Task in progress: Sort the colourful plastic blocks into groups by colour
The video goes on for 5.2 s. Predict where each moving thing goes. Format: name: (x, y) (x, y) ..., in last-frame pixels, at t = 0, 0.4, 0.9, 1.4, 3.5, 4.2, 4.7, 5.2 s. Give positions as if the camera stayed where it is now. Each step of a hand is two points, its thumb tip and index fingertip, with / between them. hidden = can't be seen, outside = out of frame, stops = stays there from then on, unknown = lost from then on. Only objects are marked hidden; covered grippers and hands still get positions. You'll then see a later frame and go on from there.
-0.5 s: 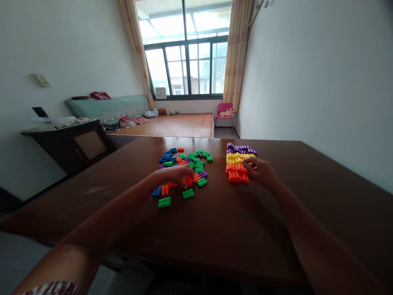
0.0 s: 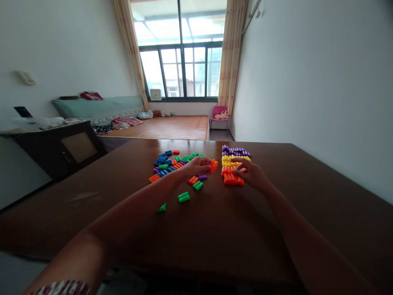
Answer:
orange plastic block: (213, 166) (232, 167) (245, 174) (246, 174) (243, 172) (249, 173) (252, 172) (258, 178)
orange plastic block: (176, 152) (176, 152) (176, 152) (176, 152) (180, 164) (225, 170) (226, 169) (234, 169)
left hand: (214, 168)/(214, 165) (230, 169)/(230, 171) (206, 171)/(205, 170) (186, 159)/(187, 159) (181, 165)/(180, 166) (228, 168)/(226, 166) (228, 177)/(232, 165) (240, 173)/(237, 163)
right hand: (234, 171)/(232, 162) (235, 172)/(234, 162) (241, 180)/(242, 177) (239, 178)/(240, 173) (245, 167)/(242, 164) (251, 174)/(252, 171) (252, 171)/(256, 173) (257, 175)/(260, 173)

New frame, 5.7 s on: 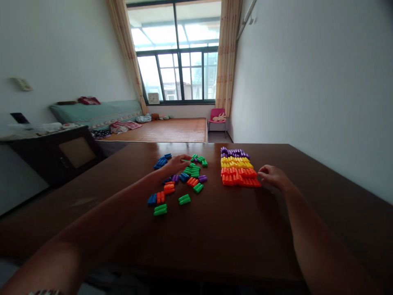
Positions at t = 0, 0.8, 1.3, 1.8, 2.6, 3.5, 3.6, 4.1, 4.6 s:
orange plastic block: (158, 180) (162, 178) (172, 178) (202, 165) (216, 162) (218, 176) (218, 176) (228, 177) (227, 181)
orange plastic block: (169, 188) (169, 188) (174, 182) (208, 168) (218, 164) (226, 177) (227, 177) (234, 178) (236, 181)
left hand: (193, 164)/(192, 161) (160, 185)/(167, 178) (172, 187)/(178, 178) (209, 172)/(210, 165) (230, 165)/(225, 165) (222, 184)/(223, 175) (222, 183)/(221, 174) (232, 183)/(237, 160) (219, 185)/(218, 177)
right hand: (258, 174)/(260, 174) (258, 167)/(258, 166) (256, 168)/(254, 166) (236, 171)/(234, 169) (243, 168)/(244, 167) (230, 175)/(230, 173) (230, 174)/(231, 173) (233, 171)/(231, 166) (251, 176)/(253, 175)

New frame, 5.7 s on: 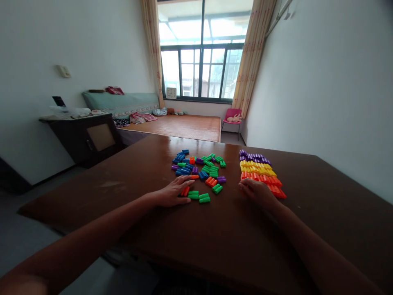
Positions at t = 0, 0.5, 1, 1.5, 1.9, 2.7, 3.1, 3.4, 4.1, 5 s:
orange plastic block: (185, 191) (195, 189) (205, 187) stops
green plastic block: (193, 195) (212, 179) (211, 183) stops
green plastic block: hidden hidden hidden hidden hidden (284, 167) (291, 175) (289, 171) (286, 168) (286, 168)
green plastic block: hidden hidden hidden hidden hidden hidden hidden hidden (215, 163) (298, 176)
left hand: (189, 203)/(195, 182) (210, 179)/(212, 170) unknown
right hand: (241, 186)/(241, 188) (231, 196)/(226, 190) (230, 194)/(226, 194) (223, 174)/(221, 171) (217, 172)/(217, 168) (284, 167)/(287, 168) (292, 177)/(295, 176) (289, 174)/(293, 173) (219, 167)/(214, 165) (296, 177)/(296, 171)

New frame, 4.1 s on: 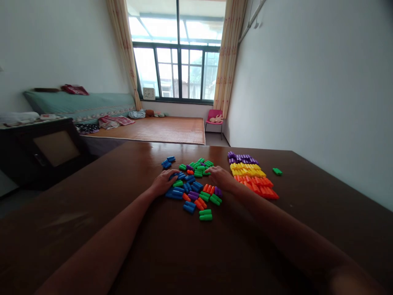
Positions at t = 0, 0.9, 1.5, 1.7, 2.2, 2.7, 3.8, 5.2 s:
green plastic block: (208, 171) (286, 173) (286, 171) (282, 170) (280, 170) stops
green plastic block: (216, 200) (216, 200) (216, 200) (216, 200) (216, 200) (214, 199) (272, 170) (282, 172)
left hand: (178, 176)/(180, 173) (178, 176)/(179, 171) (178, 175)/(178, 170) (178, 174)/(178, 170) (187, 182)/(188, 175) stops
right hand: (211, 175)/(206, 172) (283, 175)/(282, 169) (282, 171)/(285, 169) (283, 168)/(285, 166) (257, 156)/(254, 153) (214, 204)/(211, 197) (268, 171)/(271, 171) (199, 177)/(195, 172)

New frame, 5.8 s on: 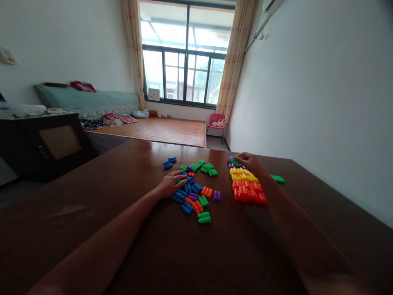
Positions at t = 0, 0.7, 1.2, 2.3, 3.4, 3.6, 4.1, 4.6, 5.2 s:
green plastic block: (236, 161) (287, 180) stops
green plastic block: hidden hidden hidden (204, 173) (279, 177) (274, 181) stops
right hand: (235, 160)/(236, 161) (289, 178)/(293, 182) (291, 171)/(291, 171) (200, 168)/(198, 168) (276, 179)/(277, 175) (273, 186)/(273, 180) (272, 187)/(274, 183) (247, 170)/(243, 166) (205, 170)/(204, 167)

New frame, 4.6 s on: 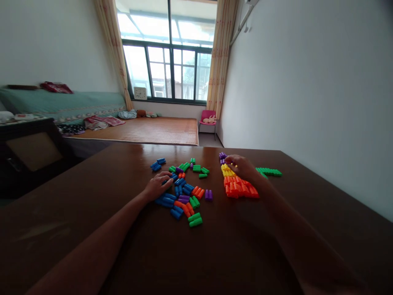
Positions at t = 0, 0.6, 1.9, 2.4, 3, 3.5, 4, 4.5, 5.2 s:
green plastic block: hidden (195, 169) (264, 167) (258, 171) stops
green plastic block: hidden hidden (184, 167) (184, 167) (179, 169) (208, 156) (273, 172) (272, 175) (269, 178)
right hand: (237, 165)/(232, 162) (195, 169)/(194, 166) (263, 166)/(265, 168) (259, 153)/(258, 152) (184, 173)/(175, 167) (208, 163)/(206, 153) (269, 172)/(275, 172) (268, 176)/(274, 177) unknown

